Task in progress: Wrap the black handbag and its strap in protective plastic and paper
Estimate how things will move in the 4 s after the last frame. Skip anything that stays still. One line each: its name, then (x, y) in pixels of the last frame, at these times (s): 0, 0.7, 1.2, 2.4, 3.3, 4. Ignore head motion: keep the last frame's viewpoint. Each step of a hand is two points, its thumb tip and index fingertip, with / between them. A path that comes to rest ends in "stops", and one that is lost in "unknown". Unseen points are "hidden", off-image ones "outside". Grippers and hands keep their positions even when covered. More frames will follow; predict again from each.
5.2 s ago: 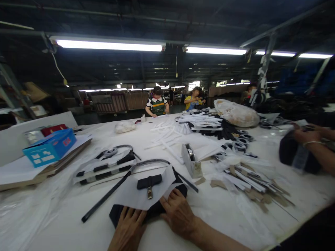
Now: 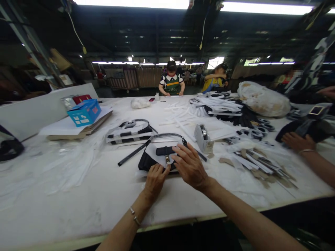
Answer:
white foam padding strip: (160, 172) (161, 172) (161, 172) (163, 169) (164, 162) (160, 161)
left hand: (163, 171)/(170, 165) (164, 172)/(171, 165) (168, 171)/(170, 169) (146, 172)/(147, 171) (168, 160)/(174, 152) (168, 157)/(173, 150)
right hand: (177, 163)/(170, 157) (176, 175)/(170, 162) (174, 179)/(171, 162) (178, 162)/(174, 159) (180, 161)/(177, 156) (175, 154)/(172, 150)

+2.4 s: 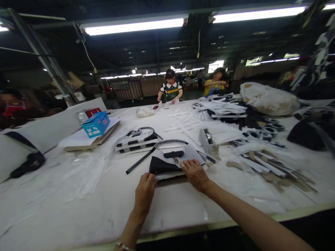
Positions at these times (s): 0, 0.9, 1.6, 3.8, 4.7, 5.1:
black handbag with paper-covered flap: (173, 162) (173, 161) (169, 162) (151, 152) (153, 152) (157, 154)
white foam padding strip: (170, 175) (171, 168) (167, 167) (147, 156) (150, 155) (154, 159)
left hand: (154, 178)/(155, 177) (175, 165)/(179, 157) (174, 162)/(179, 155) (144, 165)/(138, 160) (145, 164)/(140, 159) (147, 167)/(144, 160)
right hand: (185, 168)/(180, 164) (186, 166)/(183, 162) (181, 159)/(178, 156) (192, 147)/(192, 138) (186, 194)/(188, 195) (170, 177)/(168, 163)

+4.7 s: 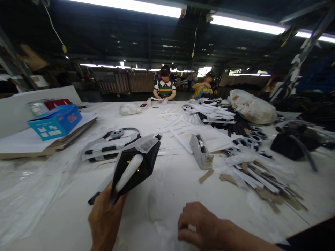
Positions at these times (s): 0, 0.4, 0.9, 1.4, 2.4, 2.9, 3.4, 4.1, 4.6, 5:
black handbag with paper-covered flap: (135, 167) (140, 171) (152, 196) (153, 195) (149, 203) (150, 202) (153, 188) (158, 196) stops
white foam padding strip: (129, 173) (134, 179) (152, 216) (150, 219) (147, 224) (151, 203) (155, 189) hidden hidden hidden
translucent plastic wrapping strip: (157, 213) (157, 213) (156, 173) (155, 156) (146, 172) (144, 206) (147, 190) outside (185, 180) (185, 175)
left hand: (121, 189)/(113, 180) (124, 192)/(119, 181) (143, 218)/(155, 204) (143, 221)/(156, 206) (145, 222)/(155, 208) (140, 205)/(148, 197) (144, 194)/(151, 185) (154, 225)/(166, 208) (171, 216)/(166, 213) (175, 196)/(177, 189)
right hand: (177, 233)/(179, 232) (155, 202)/(154, 179) (208, 189)/(203, 189) (168, 168)/(161, 165) (170, 207)/(159, 190) outside (160, 218)/(159, 223) (181, 191)/(173, 175) (175, 205)/(177, 186) (179, 204)/(177, 188)

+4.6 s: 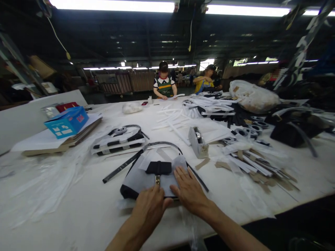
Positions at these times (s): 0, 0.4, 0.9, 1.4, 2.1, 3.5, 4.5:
black handbag with paper-covered flap: (156, 178) (156, 180) (154, 183) (156, 184) (156, 185) stops
translucent plastic wrapping strip: (180, 166) (180, 163) (175, 164) (176, 163) (180, 165) (167, 182) (180, 202)
left hand: (167, 196)/(163, 194) (171, 179)/(173, 174) (175, 184)/(177, 174) (176, 184)/(177, 173) (178, 185)/(177, 174) (173, 188)/(178, 181) (170, 203)/(185, 200)
right hand: (171, 187)/(173, 173) (175, 186)/(173, 174) (171, 171)/(172, 163) (166, 157)/(172, 155) (180, 154)/(179, 154) (165, 163)/(165, 172) (191, 205)/(183, 202)

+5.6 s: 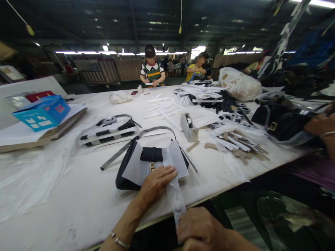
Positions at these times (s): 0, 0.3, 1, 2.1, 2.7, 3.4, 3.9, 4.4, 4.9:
translucent plastic wrapping strip: (173, 183) (175, 187) (174, 180) (173, 190) (170, 166) (170, 159) stops
left hand: (165, 179)/(177, 173) (164, 180)/(174, 170) (171, 179)/(175, 177) (168, 175)/(174, 171) (168, 181)/(169, 178) (166, 166)/(168, 171) (163, 166)/(167, 168) (163, 167)/(168, 167) (177, 174)/(175, 167)
right hand: (181, 248)/(179, 242) (172, 174)/(169, 171) (177, 177)/(174, 177) (180, 218)/(175, 226) (167, 162)/(167, 165) (165, 157)/(166, 159) (168, 156)/(169, 158) (167, 158)/(169, 158) (167, 156)/(172, 153)

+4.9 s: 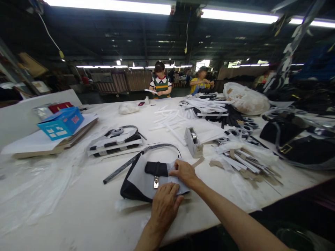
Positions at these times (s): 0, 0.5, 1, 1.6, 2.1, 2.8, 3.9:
translucent plastic wrapping strip: (174, 176) (174, 176) (174, 175) (174, 176) (175, 175) (178, 176) (183, 171)
left hand: (181, 194)/(180, 186) (181, 194)/(180, 189) (180, 197)/(180, 190) (180, 198)/(180, 193) (181, 196)/(180, 192) (182, 197)/(183, 192) (184, 197)/(183, 190)
right hand: (171, 173)/(176, 169) (173, 164)/(175, 162) (173, 163)/(175, 166) (171, 166)/(178, 167) (173, 161)/(177, 165) (178, 164)/(176, 163) (166, 173)/(166, 164)

